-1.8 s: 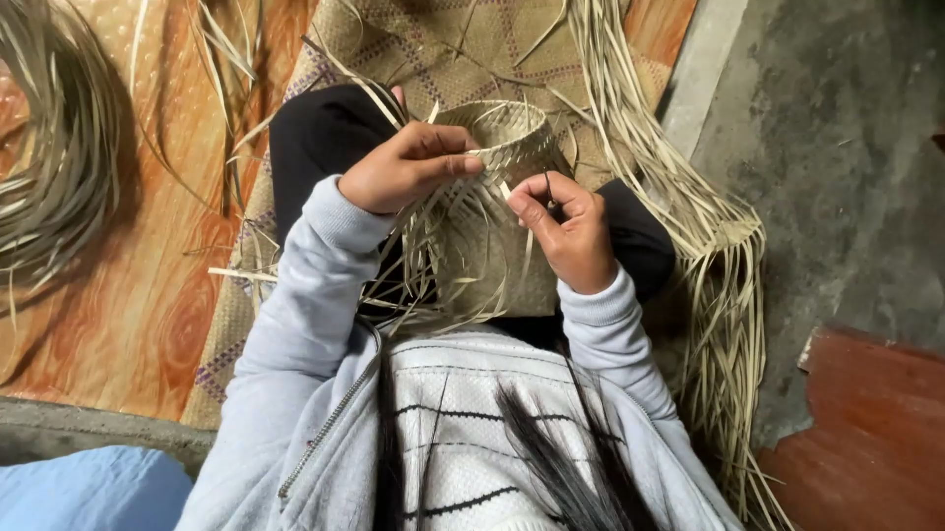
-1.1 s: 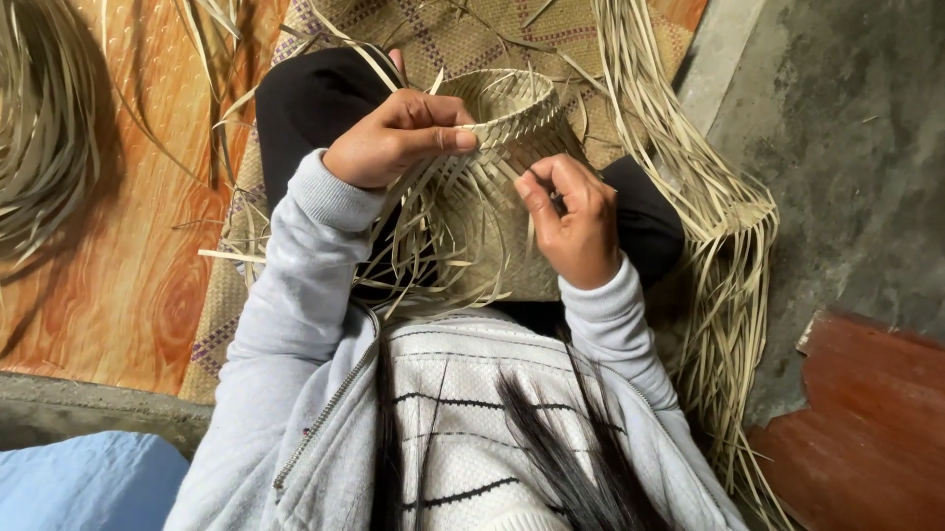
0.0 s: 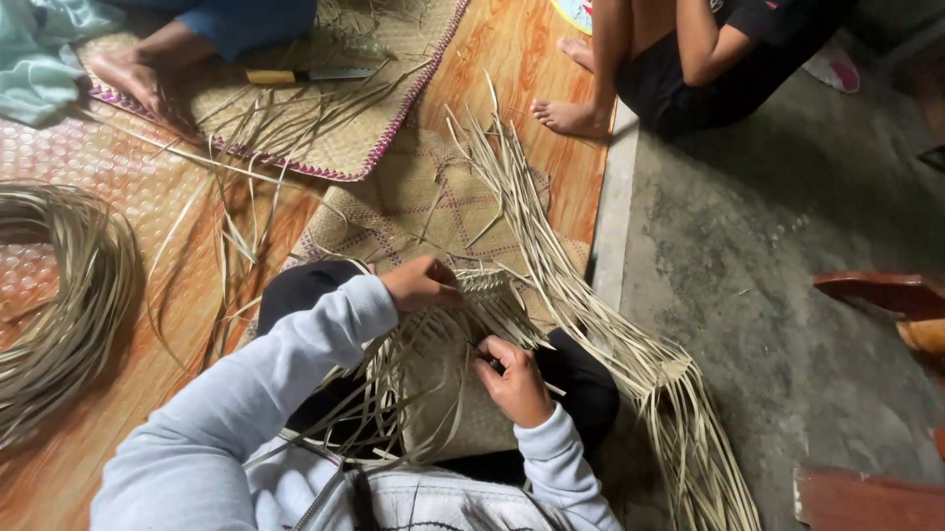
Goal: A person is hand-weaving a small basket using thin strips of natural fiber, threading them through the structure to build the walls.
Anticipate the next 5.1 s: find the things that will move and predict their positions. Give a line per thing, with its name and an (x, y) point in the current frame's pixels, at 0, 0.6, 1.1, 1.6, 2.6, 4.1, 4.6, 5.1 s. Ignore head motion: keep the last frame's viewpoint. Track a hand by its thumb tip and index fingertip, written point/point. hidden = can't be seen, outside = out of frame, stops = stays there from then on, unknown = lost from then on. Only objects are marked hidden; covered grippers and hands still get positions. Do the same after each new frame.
small woven fiber basket: (465, 347) (461, 325) (464, 335) (458, 339) (450, 338) stops
thin black hairpin: hidden hidden (562, 371) hidden hidden hidden (429, 330) (429, 326)
left hand: (465, 303)/(453, 307) (487, 321)/(472, 292) (469, 308)/(447, 306) (448, 321)/(466, 289) (414, 318)/(431, 299) (413, 332)/(419, 312) (413, 337)/(418, 307) (420, 339)/(420, 311)
right hand: (475, 361)/(475, 364) (490, 371)/(485, 374) (565, 380)/(547, 375) (477, 353)/(482, 350) (479, 367)/(465, 351) (450, 342)/(435, 329) (451, 339)/(434, 326) (453, 334)/(435, 327)

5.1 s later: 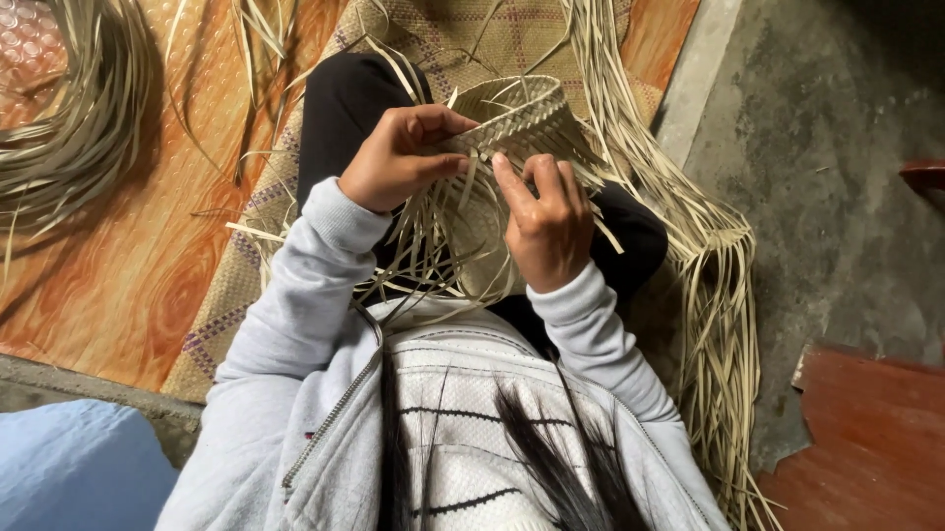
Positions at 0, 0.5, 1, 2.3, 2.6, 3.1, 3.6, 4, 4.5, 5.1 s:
small woven fiber basket: (505, 170) (505, 174) (510, 162) (494, 169) (497, 165) (480, 162) (468, 162) (469, 166) (472, 167) (481, 163)
thin black hairpin: (486, 156) (484, 162) (479, 136) (459, 139) (455, 145) (451, 151) (449, 157) (448, 156) (444, 152) (459, 152)
left hand: (472, 172)/(475, 133) (475, 178)/(481, 143) (462, 107)/(460, 69) (391, 108)/(379, 125) (378, 98)/(366, 57) (423, 152)/(420, 152) (421, 155)/(418, 155) (428, 155)/(425, 151) (429, 149)/(424, 148) (440, 140)/(421, 117)
right hand: (516, 172)/(494, 160) (500, 169)/(490, 166) (498, 144)/(493, 144) (479, 155)/(471, 144) (474, 155)/(466, 145) (470, 164)/(462, 157) (464, 165)/(456, 158) (464, 164)/(456, 159) (463, 164)/(455, 159) (481, 175)/(472, 159)

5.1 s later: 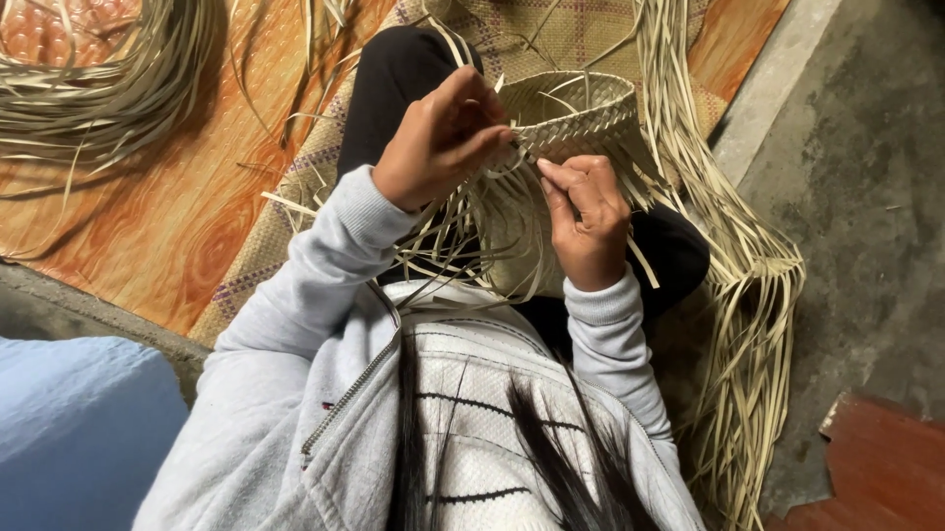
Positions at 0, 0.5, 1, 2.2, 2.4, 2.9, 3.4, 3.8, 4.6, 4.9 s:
left hand: (512, 140)/(496, 115) (510, 200)/(482, 176) (467, 140)/(467, 120) (485, 133)/(479, 130) (489, 135)/(481, 127) (495, 146)/(490, 142) (497, 147)/(491, 144) (497, 152)/(491, 149) (510, 155)/(498, 149) (526, 145)/(516, 146)
right hand: (546, 181)/(540, 164) (538, 171)/(529, 159) (537, 161)/(527, 149) (523, 159)/(515, 150) (526, 154)/(516, 148) (536, 161)/(530, 157) (538, 165)/(536, 163) (537, 167)/(534, 165) (541, 176)/(541, 170) (554, 175)/(551, 168)

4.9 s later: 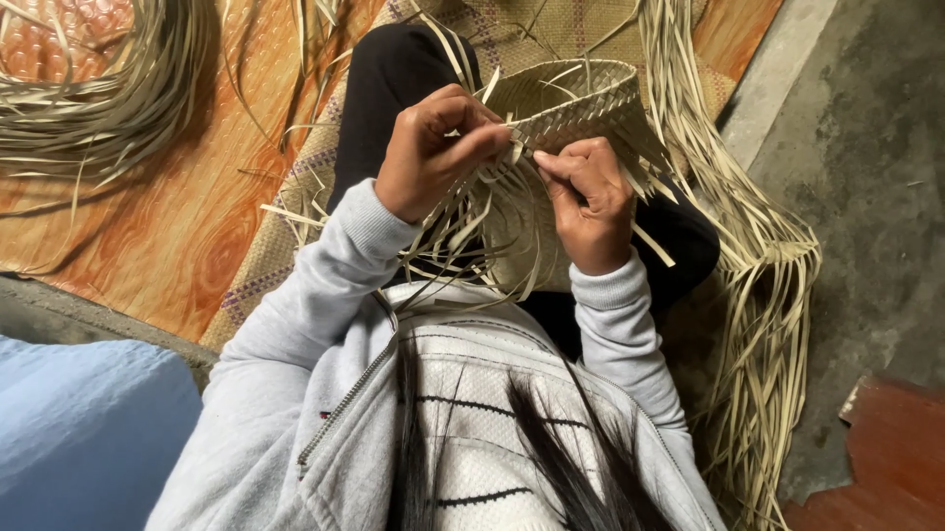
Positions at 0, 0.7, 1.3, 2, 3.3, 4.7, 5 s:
small woven fiber basket: (549, 165) (560, 163) (559, 160) (567, 150) (569, 143) (567, 137) (551, 132)
left hand: (507, 138)/(498, 138) (488, 176)/(520, 128) (505, 142)/(531, 123) (514, 129)/(529, 109) (526, 140)/(534, 137) (526, 175)/(528, 156) (527, 164)/(530, 130)
right hand: (541, 166)/(536, 159) (549, 164)/(542, 158) (571, 162)/(541, 138) (578, 158)/(559, 137) (583, 173)/(567, 156) (578, 168)/(587, 183) (565, 163)/(573, 182)

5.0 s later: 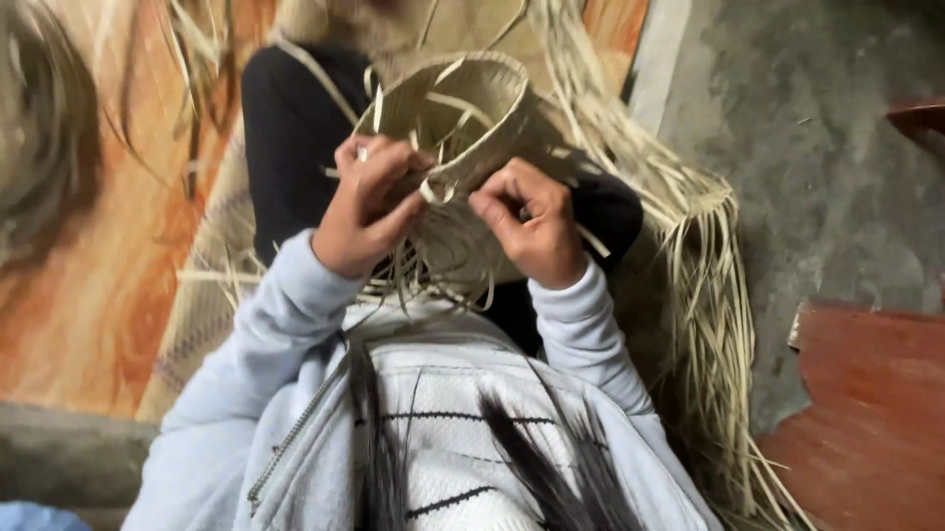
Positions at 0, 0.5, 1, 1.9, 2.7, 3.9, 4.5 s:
small woven fiber basket: (450, 165) (458, 183) (461, 180) (462, 188) (463, 191) (460, 185) (456, 188)
thin black hairpin: hidden (509, 216) (509, 221) (532, 238) (558, 255) (514, 234) (519, 230)
left hand: (432, 199)/(430, 164) (447, 215)/(423, 197) (439, 204)/(429, 194) (445, 215)/(390, 155) (430, 214)/(400, 153) (426, 200)/(422, 186) (426, 205)/(421, 196)
right hand: (469, 194)/(480, 211) (463, 219)/(473, 229) (473, 220)/(483, 229) (492, 239)/(501, 246) (514, 253)/(524, 262) (475, 233)/(482, 238) (478, 231)/(488, 237)

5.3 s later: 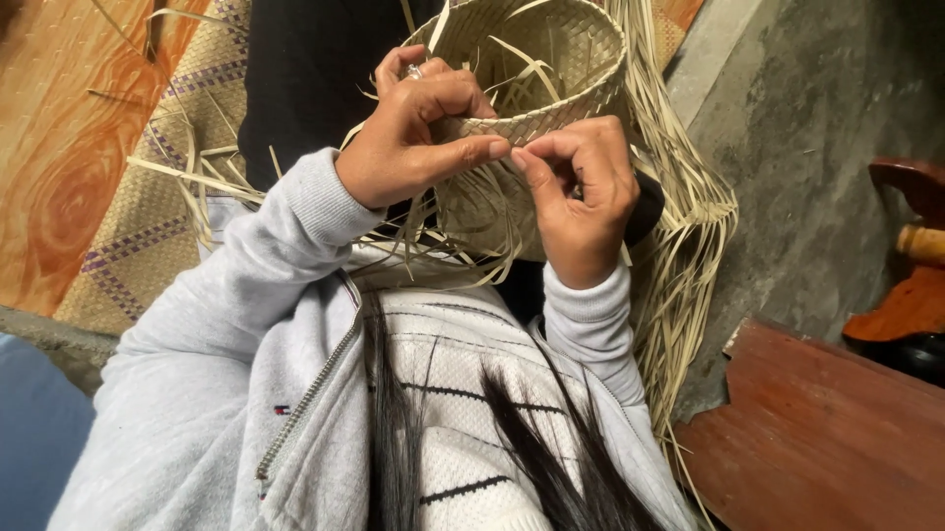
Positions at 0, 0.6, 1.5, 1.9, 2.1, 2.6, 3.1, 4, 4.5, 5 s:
thin black hairpin: hidden hidden hidden hidden hidden (548, 177) (562, 200) (606, 219) (618, 217) hidden
left hand: (503, 155)/(483, 145) (470, 108)/(487, 133) (467, 146)/(467, 133) (475, 136)/(465, 126) (465, 129)/(461, 114) (485, 131)/(481, 114) (483, 118)/(476, 114) (466, 155)/(483, 125) (496, 137)/(479, 133) (472, 123)/(471, 134)
right hand: (514, 145)/(533, 159) (526, 170)/(538, 169) (515, 167)/(540, 172) (524, 170)/(525, 174) (529, 171)/(533, 171) (529, 170)/(532, 166) (553, 189)/(551, 188) (561, 201)/(561, 201) (572, 188)/(582, 187) (534, 197)/(515, 168)

